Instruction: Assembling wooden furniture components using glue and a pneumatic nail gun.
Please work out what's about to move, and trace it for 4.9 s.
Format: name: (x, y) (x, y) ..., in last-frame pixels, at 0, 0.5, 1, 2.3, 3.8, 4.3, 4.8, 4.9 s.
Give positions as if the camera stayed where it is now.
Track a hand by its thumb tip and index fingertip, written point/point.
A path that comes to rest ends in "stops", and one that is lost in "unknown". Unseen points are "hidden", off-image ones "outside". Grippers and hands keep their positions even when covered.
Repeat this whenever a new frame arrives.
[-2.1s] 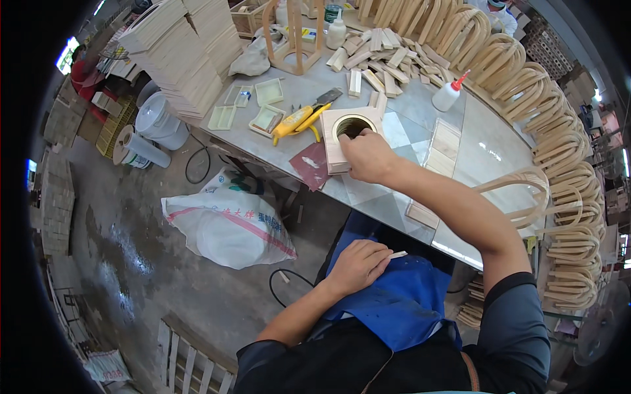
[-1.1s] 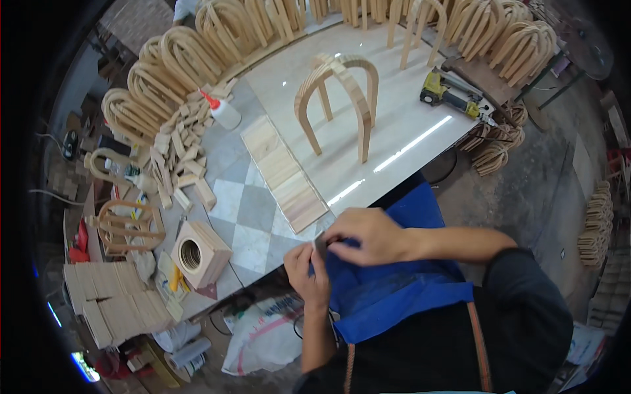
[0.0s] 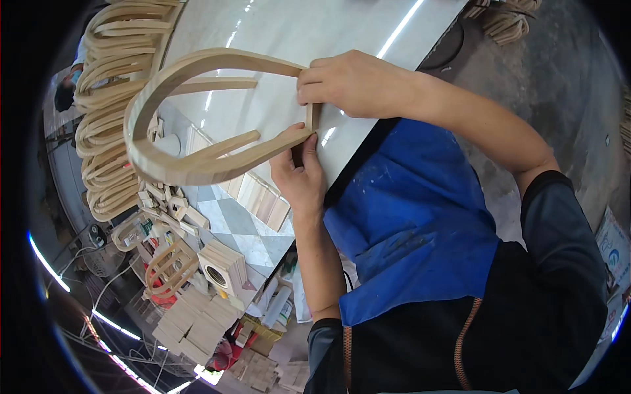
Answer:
four-legged arched wooden frame: (202, 123) (200, 131) (205, 120) (206, 132) (206, 132) (206, 132) (225, 132) (227, 129)
short wooden slat: (312, 110) (311, 117) (307, 112) hidden hidden (309, 111) (312, 122) (312, 123)
left hand: (313, 142)/(304, 130) (317, 143)/(302, 130) (322, 137)/(305, 119) (250, 279)/(248, 271) (240, 314)/(237, 312) (320, 161)/(289, 142) (315, 148)/(294, 131) (315, 149)/(297, 133)
right hand: (324, 94)/(310, 96) (323, 102)/(307, 105) (327, 99)/(301, 100) (239, 239)/(226, 234) (336, 209)/(328, 209) (343, 109)/(326, 107) (317, 107)/(316, 109) (317, 105)/(318, 107)

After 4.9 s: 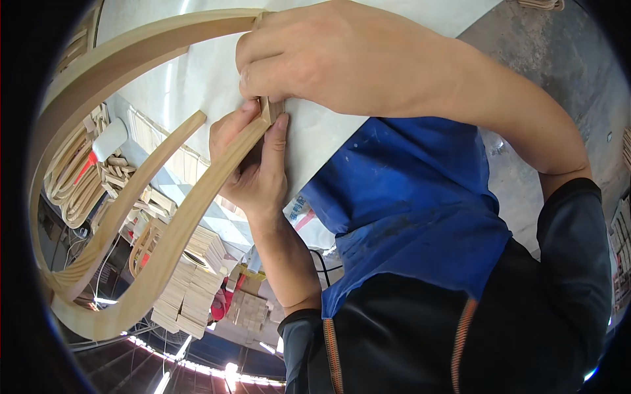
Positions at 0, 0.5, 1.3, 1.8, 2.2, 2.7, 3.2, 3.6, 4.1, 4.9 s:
four-legged arched wooden frame: (133, 167) (145, 171) (150, 177) (151, 174) (136, 179) (120, 167) (107, 155) (121, 160) (138, 174) (155, 178)
short wooden slat: (270, 106) (272, 108) (275, 104) (273, 105) (274, 99) (268, 67) (275, 57) (274, 55) (267, 60) (269, 75)
yellow pneumatic nail gun: hidden hidden hidden hidden hidden hidden hidden (419, 112) (394, 104) (387, 119)
left hand: (283, 122)/(254, 106) (284, 120)/(254, 105) (282, 116)/(251, 102) (279, 116)/(250, 102) (282, 111)/(256, 100) (283, 113)/(266, 102) (287, 107)/(273, 95) (285, 103)/(267, 91) (282, 113)/(261, 107) (283, 113)/(253, 97)
right hand: (276, 77)/(278, 80) (276, 80)/(276, 80) (271, 79)/(269, 81) (274, 79)/(269, 83) (279, 80)/(264, 78) unknown

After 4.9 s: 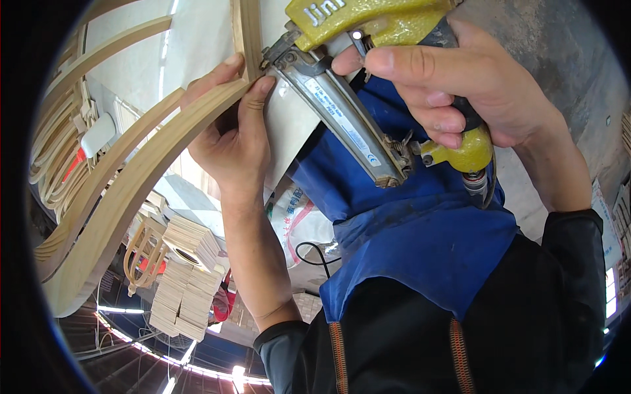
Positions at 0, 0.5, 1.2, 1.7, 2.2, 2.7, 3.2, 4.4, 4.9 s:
four-legged arched wooden frame: (123, 148) (123, 157) (113, 152) (103, 123) (99, 135) stops
short wooden slat: (247, 34) (250, 35) (246, 28) (255, 24) (250, 30) (245, 39) stops
yellow pneumatic nail gun: (380, 64) (369, 66) (379, 70) hidden outside outside outside outside outside
left hand: (266, 81)/(233, 64) (267, 78)/(236, 62) (264, 80)/(233, 61) (232, 82)/(204, 63) (228, 2)/outside (226, 9)/outside (228, 10)/outside (232, 3)/outside (233, 1)/outside
right hand: (363, 52)/(344, 78) (362, 57)/(346, 84) (371, 65)/(348, 78) (508, 40)/outside outside (398, 9)/outside (394, 11)/outside (403, 11)/outside (401, 2)/outside

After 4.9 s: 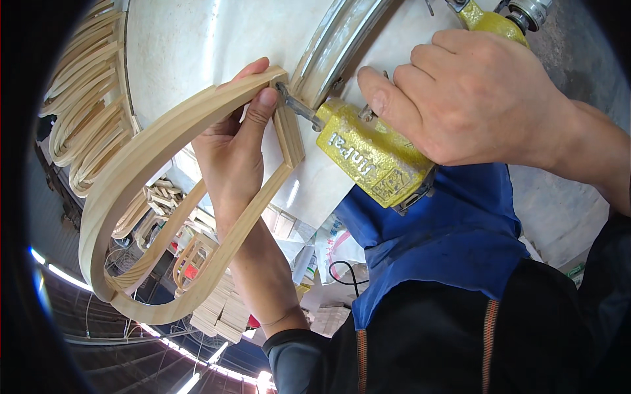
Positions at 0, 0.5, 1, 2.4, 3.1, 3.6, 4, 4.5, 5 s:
four-legged arched wooden frame: (177, 197) (174, 195) (174, 177) (155, 167) (180, 177) (184, 196) (188, 204) (189, 201) (189, 196)
short pinkish wooden slat: hidden hidden hidden (330, 161) (312, 132) (310, 144) (309, 147) (310, 146) (300, 108)
yellow pneumatic nail gun: (380, 103) (394, 91) (312, 45) (312, 45) (312, 45) hidden hidden hidden hidden
left hand: (272, 92)/(259, 67) (273, 89)/(262, 62) (249, 172)/(234, 142) (312, 188)/(269, 181) (323, 151)/(300, 139) stops
right hand: (411, 76)/(404, 61) (396, 53)/(395, 38) (391, 36)/(352, 4) (351, 174)/(322, 159) (316, 108)/(304, 108) (312, 122)/(309, 123) (300, 130)/(297, 125) (302, 128)/(300, 126) (477, 25)/outside

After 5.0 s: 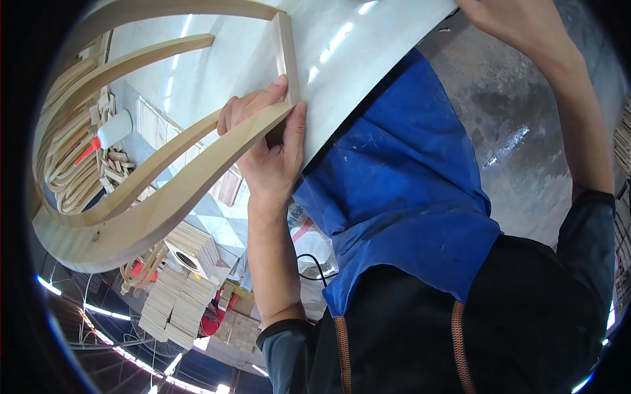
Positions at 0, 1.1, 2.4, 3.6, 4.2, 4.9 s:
four-legged arched wooden frame: (148, 143) (155, 144) (153, 135) (149, 121) stops
short pinkish wooden slat: (287, 57) (279, 59) (280, 58) (280, 69) stops
yellow pneumatic nail gun: hidden (399, 95) (414, 96) (417, 102) (425, 92) (453, 40)
left hand: (298, 105)/(283, 85) (298, 107)/(282, 86) (303, 111)/(267, 82) (410, 149)/(425, 147) (437, 180)/(433, 158) (221, 273)/(225, 260)
right hand: (456, 17)/outside (385, 94)/(394, 122) (405, 81)/(383, 102) (433, 61)/(401, 72) (477, 38)/(468, 54) outside/(462, 4)

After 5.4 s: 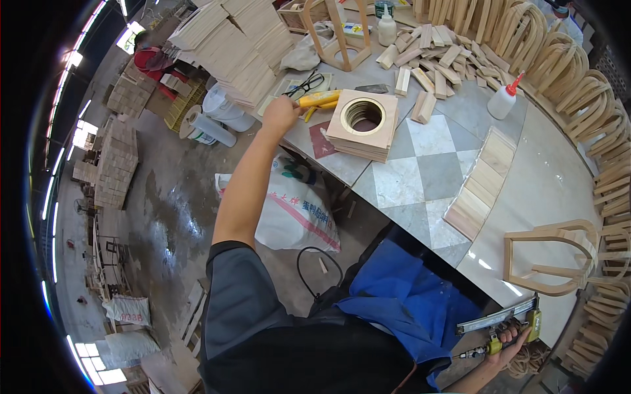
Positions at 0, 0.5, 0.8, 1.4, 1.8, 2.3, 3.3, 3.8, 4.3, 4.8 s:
copper-colored nail strip: hidden hidden hidden (405, 219) (498, 317) (514, 311) (513, 302) (520, 300) (522, 305) (524, 305)
left hand: (304, 109)/(296, 110) (302, 112)/(290, 111) (292, 108)/(284, 111) (401, 229)/(404, 208) (491, 324)/(497, 313) (509, 311)/(511, 307) (515, 304)/(516, 300) (517, 304)/(518, 299) (519, 307)/(521, 303) (519, 307)/(522, 305)
right hand: (530, 330)/(520, 331) (529, 329)/(520, 330) (528, 328)/(519, 327) (521, 324)/(516, 321) (519, 328)/(515, 321) stops

